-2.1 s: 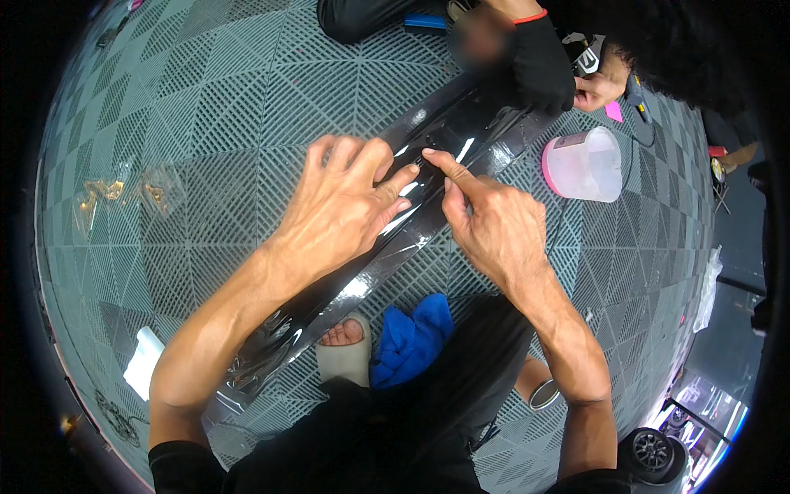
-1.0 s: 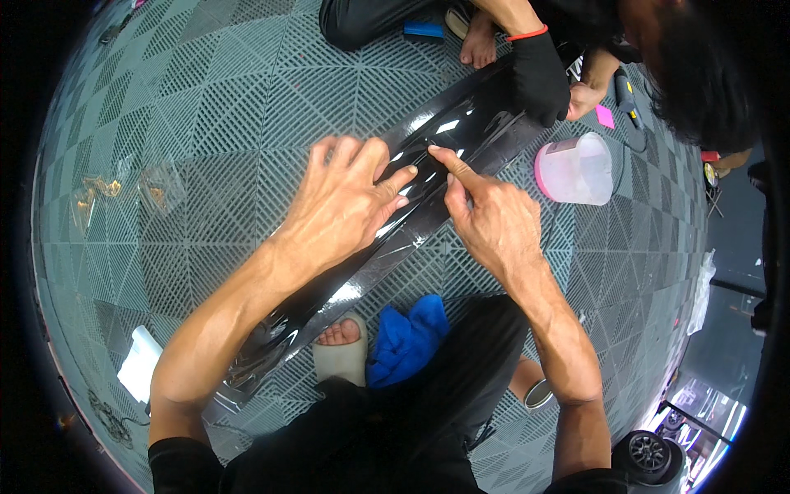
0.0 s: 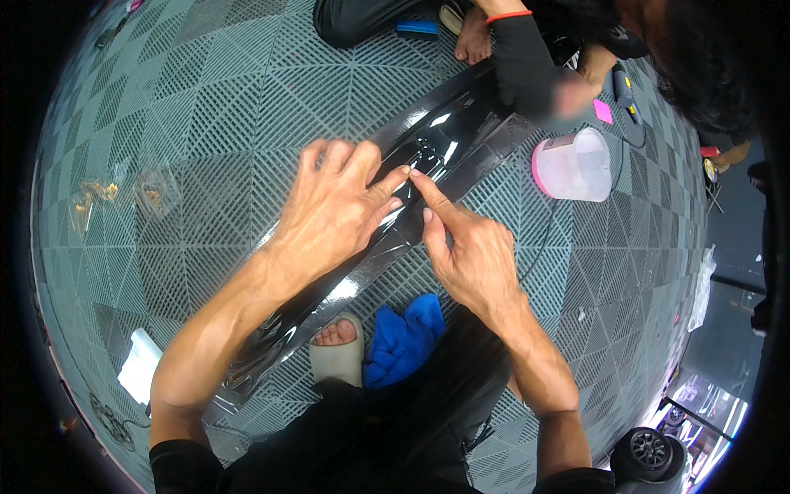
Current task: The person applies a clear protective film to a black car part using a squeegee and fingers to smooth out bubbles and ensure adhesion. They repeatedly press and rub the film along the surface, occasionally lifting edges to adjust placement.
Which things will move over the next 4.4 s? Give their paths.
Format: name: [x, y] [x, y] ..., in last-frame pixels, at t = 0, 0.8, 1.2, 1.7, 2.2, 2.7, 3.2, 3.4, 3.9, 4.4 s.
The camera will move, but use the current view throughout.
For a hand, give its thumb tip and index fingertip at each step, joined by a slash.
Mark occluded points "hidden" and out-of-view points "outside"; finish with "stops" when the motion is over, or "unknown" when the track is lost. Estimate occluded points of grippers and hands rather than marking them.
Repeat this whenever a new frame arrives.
clear protective film: [405, 212] [405, 212] [405, 212] [405, 212] [388, 198] stops
left hand: [392, 204]/[406, 170] [393, 206]/[406, 170] [391, 205]/[399, 171] [405, 121]/[386, 110] [425, 115]/[415, 126] [428, 111]/[400, 119] [427, 105]/[394, 114] [428, 103]/[396, 113] [421, 102]/[403, 108] [422, 109]/[403, 124]
right hand: [429, 218]/[419, 172] [436, 188]/[428, 157] [440, 184]/[432, 151] [438, 187]/[432, 151] stops

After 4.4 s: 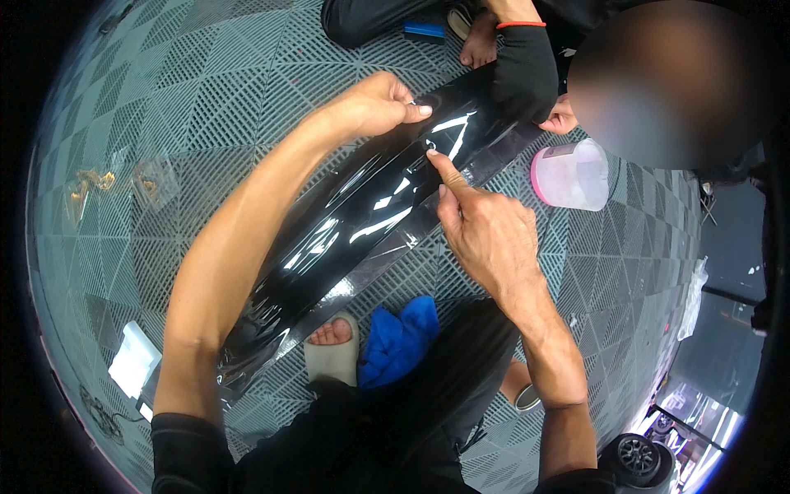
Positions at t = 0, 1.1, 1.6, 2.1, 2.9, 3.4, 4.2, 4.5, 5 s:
clear protective film: [390, 198] [384, 205] [408, 230] stops
left hand: [429, 113]/[409, 126] [420, 113]/[413, 127] [392, 193]/[408, 172] [396, 211]/[406, 177] [394, 208]/[398, 173] [391, 206]/[401, 169] [392, 208]/[402, 170] [399, 218]/[413, 173] [409, 215]/[407, 179]
right hand: [446, 195]/[439, 158] [406, 216]/[408, 172] [412, 225]/[416, 181] [411, 230]/[417, 186] [428, 212]/[419, 179] [433, 207]/[424, 174] [437, 206]/[429, 175] [434, 205]/[430, 169] [439, 198]/[432, 163]

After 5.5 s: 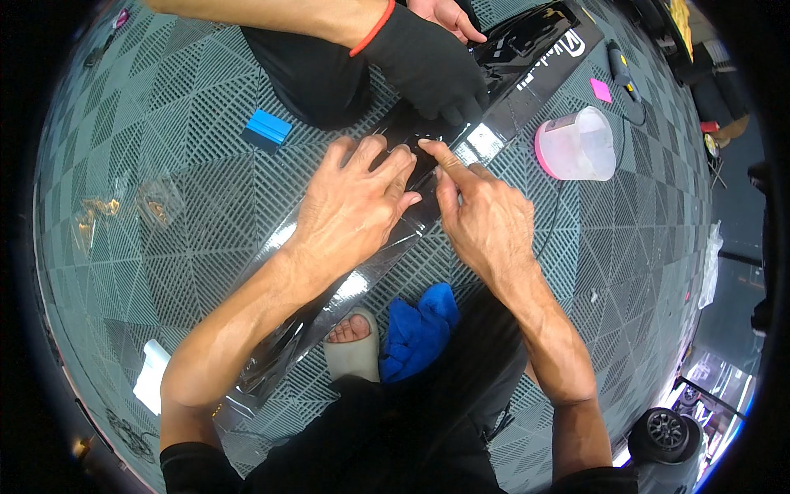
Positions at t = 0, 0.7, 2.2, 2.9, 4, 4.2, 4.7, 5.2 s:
gray squeegee with red edges: hidden hidden hidden hidden hidden hidden [463, 223] [485, 195]
left hand: [413, 199]/[404, 161] [406, 200]/[404, 160] [406, 214]/[413, 161] [413, 191]/[429, 134] [410, 177]/[420, 94] [409, 175]/[412, 104] [397, 182]/[404, 146] [393, 180]/[379, 139]
right hand: [442, 177]/[432, 141] [445, 171]/[433, 139] [447, 177]/[439, 141] [446, 170]/[440, 139] [447, 159]/[437, 135] [448, 159]/[434, 136] [456, 178]/[458, 147] [477, 198]/[485, 164]

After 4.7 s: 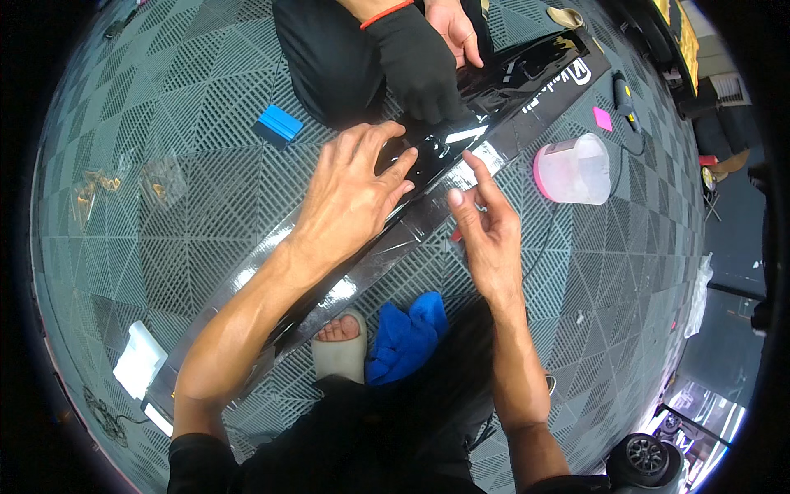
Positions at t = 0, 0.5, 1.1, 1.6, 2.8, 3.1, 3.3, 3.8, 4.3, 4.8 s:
gray squeegee with red edges: [462, 232] [485, 206] [449, 169] [442, 164] [477, 137] [512, 118] [488, 135] [452, 138] [450, 153] [452, 161]
left hand: [403, 188]/[413, 154] [400, 185]/[391, 145] [401, 187]/[393, 160] [401, 187]/[395, 158] [407, 190]/[400, 156] [406, 191]/[403, 158] [408, 192]/[404, 159] [408, 194]/[405, 164] [408, 193]/[404, 162] [407, 188]/[400, 149]
right hand: [459, 189]/[463, 161] [478, 208]/[487, 177] [453, 178]/[449, 169] [453, 174]/[432, 154] [482, 143]/[484, 121] [528, 113]/[516, 93] [469, 149]/[498, 103] [443, 143]/[434, 123] [453, 152]/[442, 139] [450, 164]/[439, 143]

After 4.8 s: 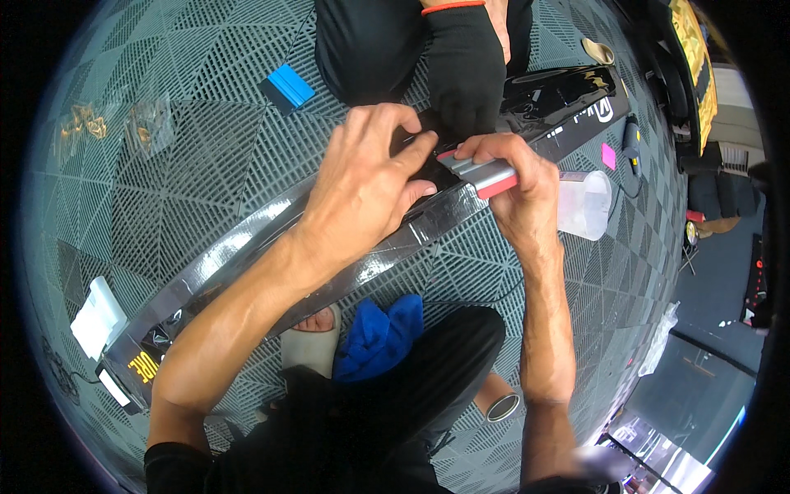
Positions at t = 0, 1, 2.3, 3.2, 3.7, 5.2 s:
gray squeegee with red edges: [481, 173] [474, 172] [510, 193] [525, 190] [520, 195] [493, 216]
left hand: [427, 189]/[429, 146] [425, 192]/[426, 141] [421, 182]/[430, 142] [433, 178]/[445, 139] [435, 173]/[449, 137] [439, 167]/[452, 133]
right hand: [476, 174]/[475, 151] [463, 175]/[471, 156] [495, 194]/[526, 183] [513, 184]/[541, 178] [507, 190]/[534, 184] [516, 210]/[501, 199]

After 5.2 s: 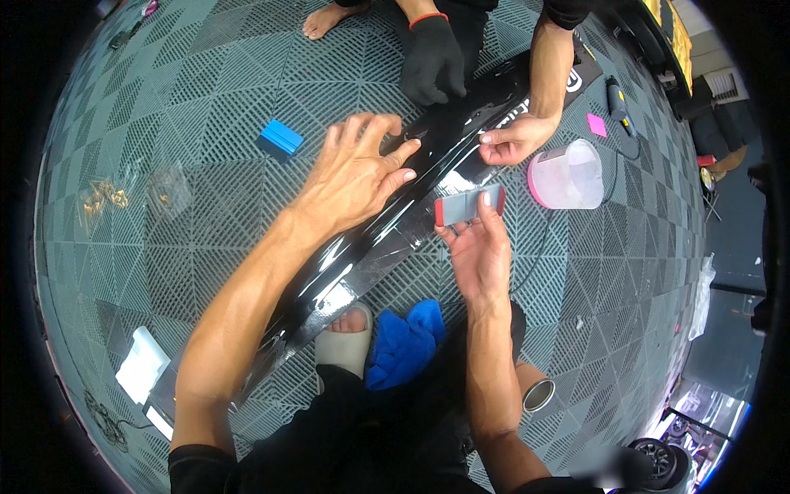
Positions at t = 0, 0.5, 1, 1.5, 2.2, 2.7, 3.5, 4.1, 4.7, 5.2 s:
gray squeegee with red edges: [469, 206] [448, 235] [456, 232] [449, 238] [445, 236] [452, 238] [445, 241] [388, 264] stops
left hand: [408, 175]/[414, 144] [409, 178]/[416, 146] [384, 195]/[392, 171] [387, 206]/[407, 179] [391, 201]/[413, 158] [397, 165]/[381, 137] [407, 167]/[378, 128] [411, 171]/[378, 121] [413, 165]/[385, 117] [417, 159]/[387, 116]
right hand: [487, 195]/[474, 189] [440, 206]/[448, 197] [415, 232]/[435, 207] [412, 239]/[432, 215] [407, 235]/[426, 212] [418, 237]/[435, 217] [406, 239]/[427, 215] [366, 267]/[382, 194] [366, 265]/[378, 191] [366, 266]/[375, 192]

